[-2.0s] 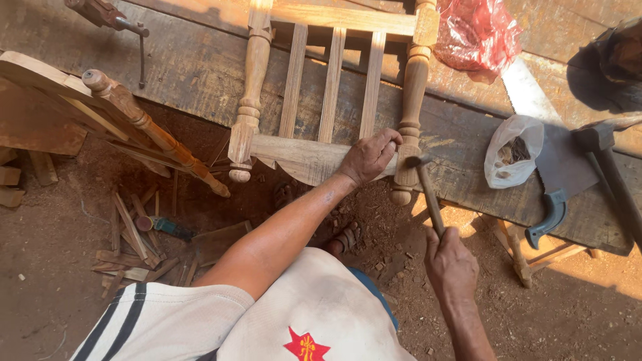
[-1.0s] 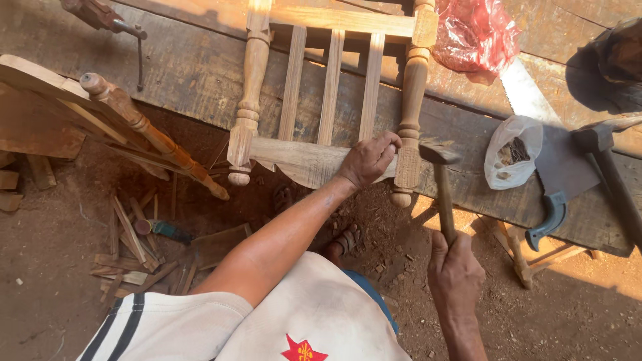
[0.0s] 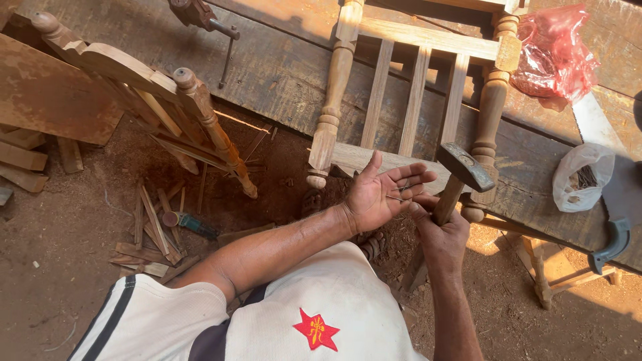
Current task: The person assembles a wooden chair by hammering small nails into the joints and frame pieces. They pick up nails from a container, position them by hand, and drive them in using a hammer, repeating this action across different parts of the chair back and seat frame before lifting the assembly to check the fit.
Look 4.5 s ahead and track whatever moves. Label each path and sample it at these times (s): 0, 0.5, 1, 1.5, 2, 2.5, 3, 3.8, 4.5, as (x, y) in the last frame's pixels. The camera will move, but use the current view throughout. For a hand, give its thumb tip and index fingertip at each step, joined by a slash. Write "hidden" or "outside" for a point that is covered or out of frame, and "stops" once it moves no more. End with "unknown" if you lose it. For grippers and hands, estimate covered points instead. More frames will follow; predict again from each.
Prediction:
small hammer with wooden handle: (447, 201) (419, 186) (411, 186) (394, 213) (398, 224) (397, 209) (373, 193) (379, 190) (393, 173)
bunch of small nails: (399, 193) (377, 186) (379, 191) (369, 216) hidden hidden hidden hidden hidden
left hand: (374, 148)/(424, 166) (349, 137)/(407, 161) (380, 165)/(400, 173) (369, 211)/(370, 211) (331, 152)/(336, 152) (331, 156)/(335, 151) (331, 159)/(333, 153) (333, 160)/(334, 154) (308, 144)/(309, 141)
right hand: (413, 206)/(416, 201) (385, 189)/(389, 187) (384, 195)/(385, 192) (368, 222)/(374, 226) (392, 243)/(395, 227) (385, 243)/(395, 227) (370, 225)/(384, 232) (379, 219)/(394, 226) (407, 209)/(417, 214)

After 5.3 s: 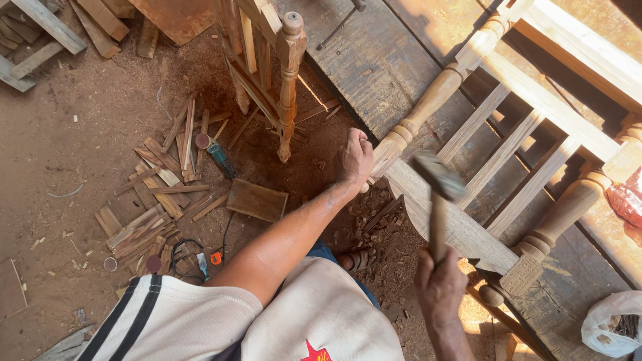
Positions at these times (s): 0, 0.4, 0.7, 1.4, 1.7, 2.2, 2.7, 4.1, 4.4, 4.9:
small hammer with wooden handle: (437, 219) (439, 219) (446, 206) (430, 190) (400, 197) (437, 202) (601, 250) (625, 308) stops
wooden chair back frame with three slats: (545, 103) (545, 103) (545, 103) (545, 103) (545, 103) (545, 103) (588, 72) outside outside outside
left hand: (363, 139)/(363, 138) (364, 138)/(365, 137) (366, 137)/(367, 137) (364, 136)/(366, 136) (363, 133)/(364, 134) (364, 139)/(369, 143) (381, 144)/(383, 171) outside outside outside
right hand: (430, 247)/(434, 251) (429, 246)/(434, 251) (436, 254)/(441, 256) (428, 237)/(437, 248) (409, 237)/(419, 253) (435, 246)/(439, 260) (572, 284)/(593, 289) outside outside outside

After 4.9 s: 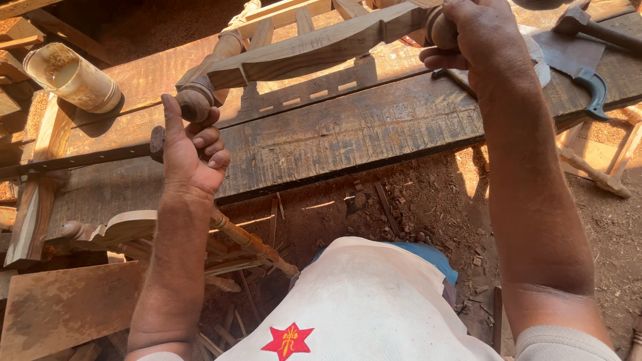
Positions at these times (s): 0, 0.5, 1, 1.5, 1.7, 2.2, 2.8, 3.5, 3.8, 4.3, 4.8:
wooden chair back frame with three slats: (302, 10) (298, 10) (319, 90) (326, 99) stops
left hand: (157, 100)/(213, 118) (153, 103)/(209, 120) (273, 223)/(288, 232) (289, 182)/(294, 185) (407, 145)/(409, 144) (519, 105)/(519, 106) (507, 124)/(509, 121) (495, 141)/(497, 138) (494, 144)/(497, 140) (480, 163)/(481, 159) (468, 140)/(467, 141)
right hand: (449, 3)/outside (442, 3)/outside (410, 185)/(425, 177) (525, 146)/(524, 146) (526, 138)/(525, 137) (568, 99)/(564, 97) (526, 105)/(533, 107) (531, 98)/(530, 96) (522, 108)/(524, 107) (545, 112)/(544, 104) (474, 144)/(469, 139)

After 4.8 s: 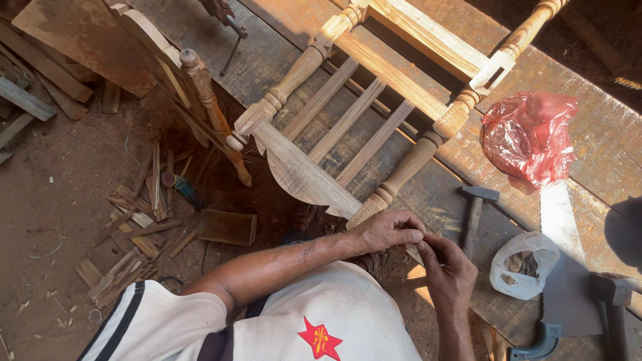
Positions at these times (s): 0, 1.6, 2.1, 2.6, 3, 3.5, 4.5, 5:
wooden chair back frame with three slats: (388, 73) (351, 138) (333, 176) (308, 158) (345, 130) (363, 118) outside outside
left hand: (420, 237)/(426, 235) (275, 43)/(274, 31) outside outside outside (202, 136)/(209, 148) outside outside
right hand: (421, 244)/(427, 235) (309, 264)/(336, 268) unknown

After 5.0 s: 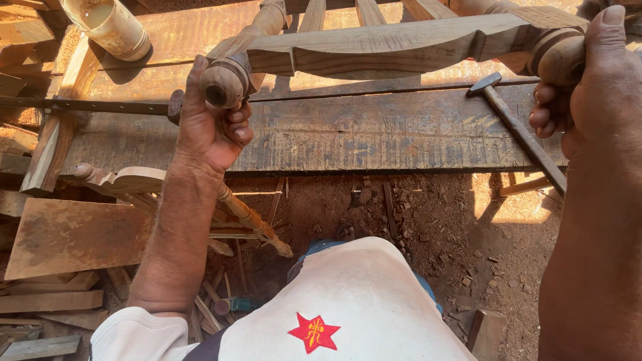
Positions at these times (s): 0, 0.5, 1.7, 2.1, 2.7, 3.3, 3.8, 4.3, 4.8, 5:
wooden chair back frame with three slats: (365, 3) outside (404, 77) (408, 91) (402, 114) (410, 122) (412, 97) (397, 83) outside outside
left hand: (192, 63)/(236, 82) (195, 60)/(241, 76) (285, 221)/(297, 227) (315, 239)/(329, 245) (300, 261)/(310, 279) (311, 248)/(323, 260) (315, 226)/(329, 240) (320, 212)/(335, 225) (240, 69)/(276, 81) (231, 22)/(282, 54)
right hand: (618, 24)/(550, 78) (623, 11)/(559, 74) (480, 238)/(472, 233) (521, 218)/(516, 213) (456, 3)/outside (474, 18)/outside (507, 131)/(515, 126) (513, 212)/(499, 229) outside/(625, 40) outside

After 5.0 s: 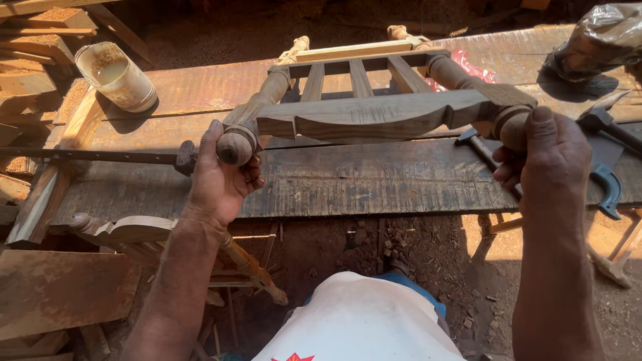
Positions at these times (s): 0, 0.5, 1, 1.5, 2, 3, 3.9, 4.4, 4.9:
small hammer with wooden handle: (490, 160) (490, 160) (490, 160) (490, 160) (497, 221) (493, 253) (523, 165) (479, 138) (469, 139)
wooden chair back frame with three slats: (355, 63) (364, 47) (371, 102) (371, 128) (372, 146) stops
bunch of small nails: hidden hidden hidden hidden (312, 267) (344, 239) (429, 143) (426, 148) (426, 152)
left hand: (214, 125)/(254, 141) (210, 108)/(260, 125) (284, 219)/(293, 218) (301, 251)/(304, 248) (317, 268)/(305, 259) (349, 241)/(347, 237) (428, 145)/(428, 143) (428, 150)/(428, 147) (429, 152)/(428, 147)
right hand: (546, 108)/(519, 126) (563, 86)/(534, 110) (496, 198)/(483, 212) (448, 237)/(448, 253) (520, 254)/(529, 256) (495, 291)/(501, 301) (529, 211)/(531, 204) (497, 182)/(497, 160) (494, 180)/(487, 157)

